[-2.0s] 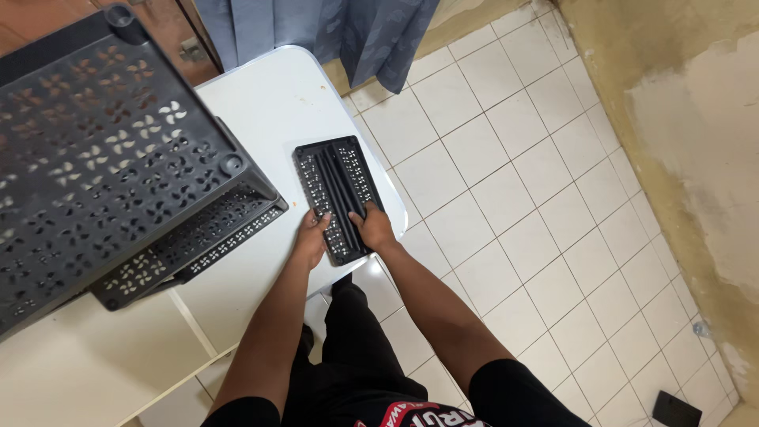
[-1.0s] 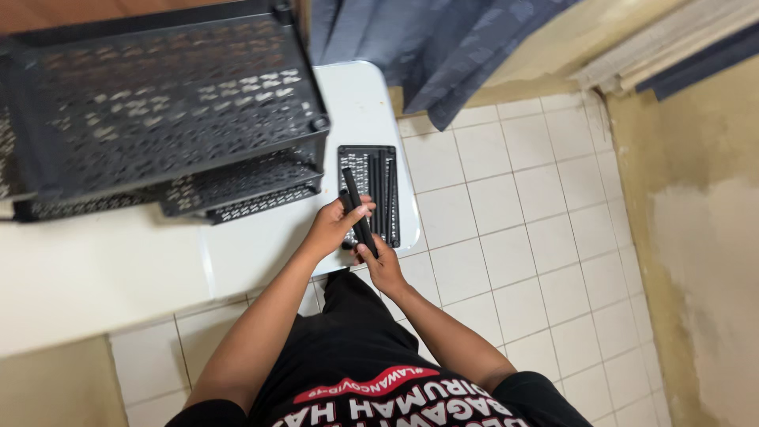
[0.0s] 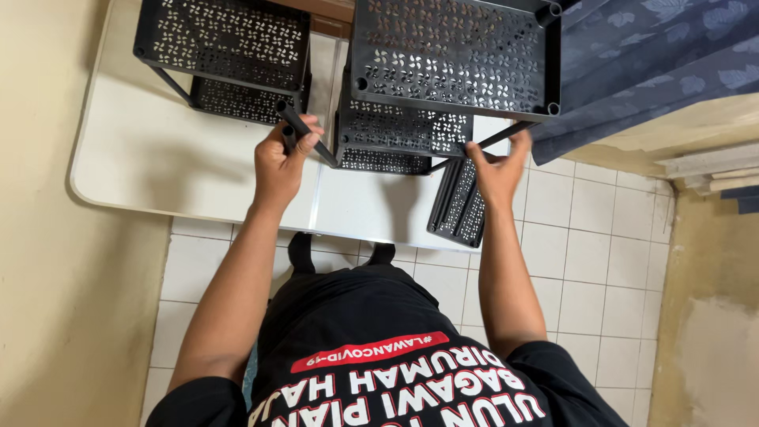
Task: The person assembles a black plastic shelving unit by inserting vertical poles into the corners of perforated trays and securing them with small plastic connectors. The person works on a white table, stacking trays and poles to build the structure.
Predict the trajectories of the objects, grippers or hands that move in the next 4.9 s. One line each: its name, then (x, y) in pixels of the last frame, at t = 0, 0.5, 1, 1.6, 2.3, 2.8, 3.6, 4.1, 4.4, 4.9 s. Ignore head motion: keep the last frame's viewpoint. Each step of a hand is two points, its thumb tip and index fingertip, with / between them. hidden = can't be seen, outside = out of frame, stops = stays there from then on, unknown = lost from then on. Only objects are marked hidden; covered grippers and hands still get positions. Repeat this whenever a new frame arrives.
tall three-tier black rack: (427, 89) (424, 95) (438, 92) (447, 90) (452, 89) (451, 91) (453, 91) (451, 92) (450, 90) (446, 86)
black plastic pole: (306, 133) (322, 117) (351, 111) (354, 109) (360, 119) (361, 120) (362, 118) (361, 123) (362, 120) (364, 115)
black plastic pole: (289, 140) (310, 125) (341, 117) (348, 119) (353, 125) (355, 125) (349, 122) (346, 128) (348, 128) (349, 117)
left hand: (316, 133)/(314, 120) (336, 123)/(334, 114) (364, 117)/(361, 110) (368, 118)/(363, 110) (370, 125)/(364, 111) (374, 125)/(371, 108) (374, 123)/(373, 102) (373, 112)/(376, 95) (374, 108)/(370, 79) (367, 74)/(374, 75)
right hand: (475, 142)/(510, 125) (476, 137)/(478, 135) (487, 138)/(488, 136) (504, 138)/(561, 120) (387, 106)/(384, 66) (385, 111)/(381, 74) (382, 112)/(382, 76) (384, 114)/(383, 75) (381, 111)/(382, 77) (379, 102)/(384, 65)

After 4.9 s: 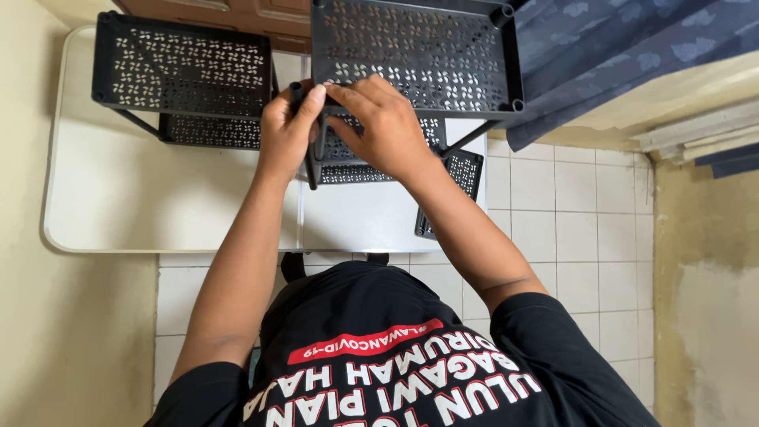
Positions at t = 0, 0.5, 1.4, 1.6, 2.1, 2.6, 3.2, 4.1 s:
tall three-tier black rack: (403, 93) (376, 92) (361, 103) (361, 103) (361, 103) (365, 115) (373, 102) (383, 97)
black plastic pole: (321, 133) (297, 122) (320, 131) (320, 131) hidden hidden hidden hidden
black plastic pole: (305, 136) (279, 129) (443, 172) (477, 172) (535, 122) (506, 100) (489, 77) hidden
left hand: (317, 93)/(325, 92) (285, 76)/(295, 93) (456, 158)/(452, 164) (513, 166)/(506, 157) (521, 81)/(524, 74) (532, 53)/(520, 32) (529, 32)/(512, 41) (522, 37)/(504, 53)
right hand: (330, 119)/(328, 84) (478, 83)/(483, 56) (452, 195)/(460, 160) (469, 191)/(474, 164) (530, 123)/(531, 114) (495, 101)/(497, 93) (478, 93)/(484, 64) (470, 93)/(471, 74)

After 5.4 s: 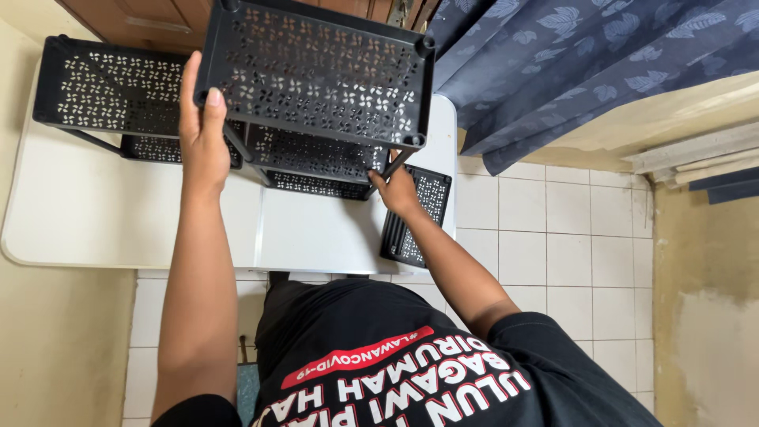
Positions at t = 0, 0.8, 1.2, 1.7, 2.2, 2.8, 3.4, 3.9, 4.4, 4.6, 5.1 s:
tall three-tier black rack: (314, 113) (361, 87) stops
black perforated tray: (417, 217) (417, 217) (442, 211) (430, 214) (419, 225) (280, 226) (218, 209) (205, 203) (202, 213) stops
black plastic pole: (232, 136) (287, 91) stops
black plastic pole: hidden hidden hidden hidden hidden hidden hidden hidden (203, 210) (199, 207) (193, 185)
bunch of black plastic poles: (395, 231) (395, 231) (426, 207) (417, 209) (406, 225) (245, 241) (162, 222) (130, 203) (102, 182) stops
left hand: (216, 94)/(197, 58) (286, 98)/(255, 66) (359, 181)/(359, 179) (383, 215)/(384, 212) (358, 210)/(360, 203) (205, 228)/(206, 216) (114, 208)/(115, 196) (114, 218)/(118, 206) (83, 167)/(64, 144) (76, 139)/(44, 118) (75, 126)/(52, 106)
right hand: (371, 172)/(393, 140) (441, 168)/(458, 151) (461, 243)/(466, 240) (454, 249)/(455, 244) (454, 254)/(453, 252) (337, 227)/(336, 224) (266, 189)/(266, 187) (241, 185)/(242, 179) (226, 217)/(228, 205) (223, 213)/(227, 203) (210, 201)/(218, 190)

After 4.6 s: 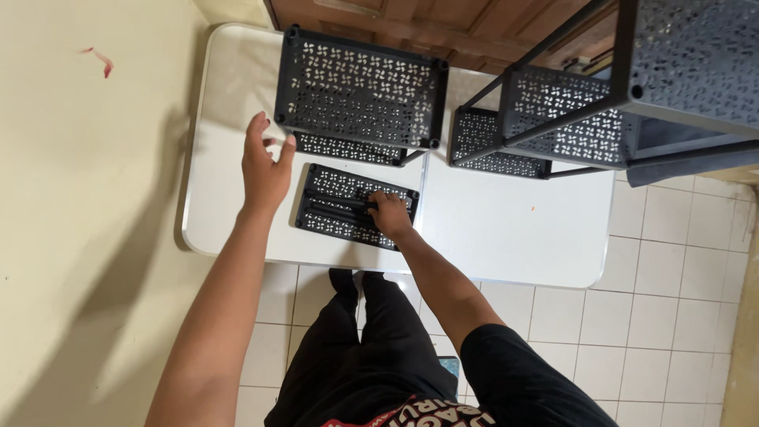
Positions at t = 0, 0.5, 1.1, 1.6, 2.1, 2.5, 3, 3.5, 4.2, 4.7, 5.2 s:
short two-tier black rack: (359, 95) (359, 95) (353, 99) (360, 102) (362, 105) (363, 107) (370, 112) (373, 113) stops
black plastic pole: (346, 202) (388, 196) (328, 144) (321, 132) (323, 130) (317, 127) (313, 130) (290, 106) (276, 101) (285, 107) (284, 98)
left hand: (292, 141)/(262, 115) (284, 123)/(263, 99) (271, 124)/(268, 100) (279, 131)/(278, 108) (280, 129)/(289, 106) (285, 131)/(290, 116) (293, 134)/(298, 120) (296, 137)/(295, 129) (297, 132)/(295, 130) (302, 135)/(301, 129) (308, 132)/(304, 126)
right hand: (370, 211)/(373, 201) (406, 216)/(410, 203) (367, 169)/(360, 147) (354, 152)/(342, 135) (347, 146)/(341, 142) (342, 139)/(339, 133) (321, 136)/(330, 131) (276, 89)/(280, 79) (252, 79)/(269, 71) (263, 94)/(275, 60) (269, 78)/(278, 62)

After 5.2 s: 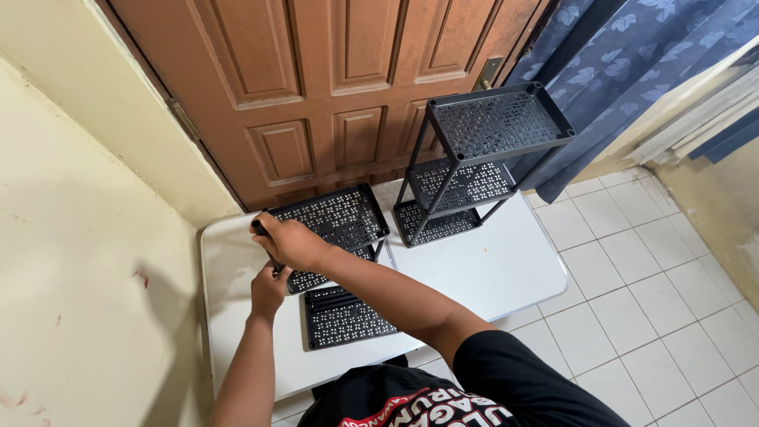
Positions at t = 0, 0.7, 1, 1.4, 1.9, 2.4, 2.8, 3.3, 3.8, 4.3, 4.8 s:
left hand: (290, 266)/(285, 265) (288, 269)/(273, 249) (287, 267)/(281, 250) (287, 269)/(282, 254) (289, 265)/(282, 255) (291, 265)/(277, 249) (293, 247)/(281, 246) (275, 241)/(279, 261) (275, 238)/(279, 257) (274, 234)/(281, 257) (282, 222)/(284, 249)
right hand: (256, 238)/(258, 227) (250, 245)/(252, 241) (242, 244)/(250, 248) (241, 242)/(256, 253) (244, 238)/(251, 242) (366, 233)/(369, 213) (377, 237)/(388, 218) (380, 236)/(386, 218) (379, 235)/(384, 216) (379, 233)/(382, 223) (388, 228)/(389, 219)

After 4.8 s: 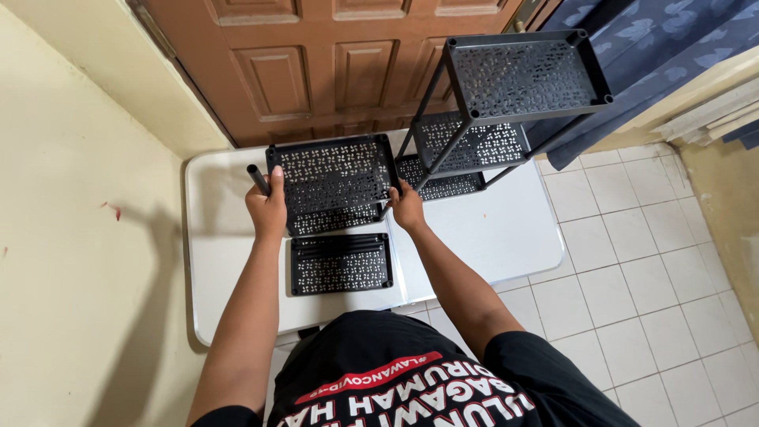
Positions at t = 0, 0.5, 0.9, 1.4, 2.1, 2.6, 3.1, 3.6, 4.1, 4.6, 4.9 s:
short two-tier black rack: (332, 180) (331, 184) (327, 181) (314, 183) (314, 181) (315, 182) (315, 180) (313, 177) (306, 186) stops
black perforated tray: (342, 264) (342, 264) (342, 264) (342, 264) (342, 264) (342, 264) (347, 262) (384, 250) (428, 238) (431, 235) (436, 235)
black plastic pole: (262, 184) (262, 183) (254, 189) (239, 193) (241, 203) (241, 208) (237, 203) (224, 204) (214, 219) stops
bunch of black plastic poles: (339, 247) (339, 247) (339, 247) (339, 247) (339, 247) (339, 247) (345, 247) (381, 234) (426, 223) stops
left hand: (278, 170)/(278, 199) (282, 177)/(282, 200) (275, 186)/(276, 202) (266, 209)/(252, 205) (264, 214)/(261, 214) (265, 214)/(262, 212) (265, 211)/(261, 209) (270, 210)/(257, 204) (273, 223)/(254, 229) (328, 218)/(319, 219) (326, 217)/(319, 219)
right hand: (392, 188)/(394, 178) (391, 191)/(394, 181) (384, 187)/(389, 178) (389, 196)/(392, 187) (362, 247)/(357, 239) (363, 252)/(354, 240) (394, 255)/(401, 249) (434, 238)/(435, 238) (477, 228)/(479, 231) (481, 225)/(481, 218) (445, 229)/(440, 219)

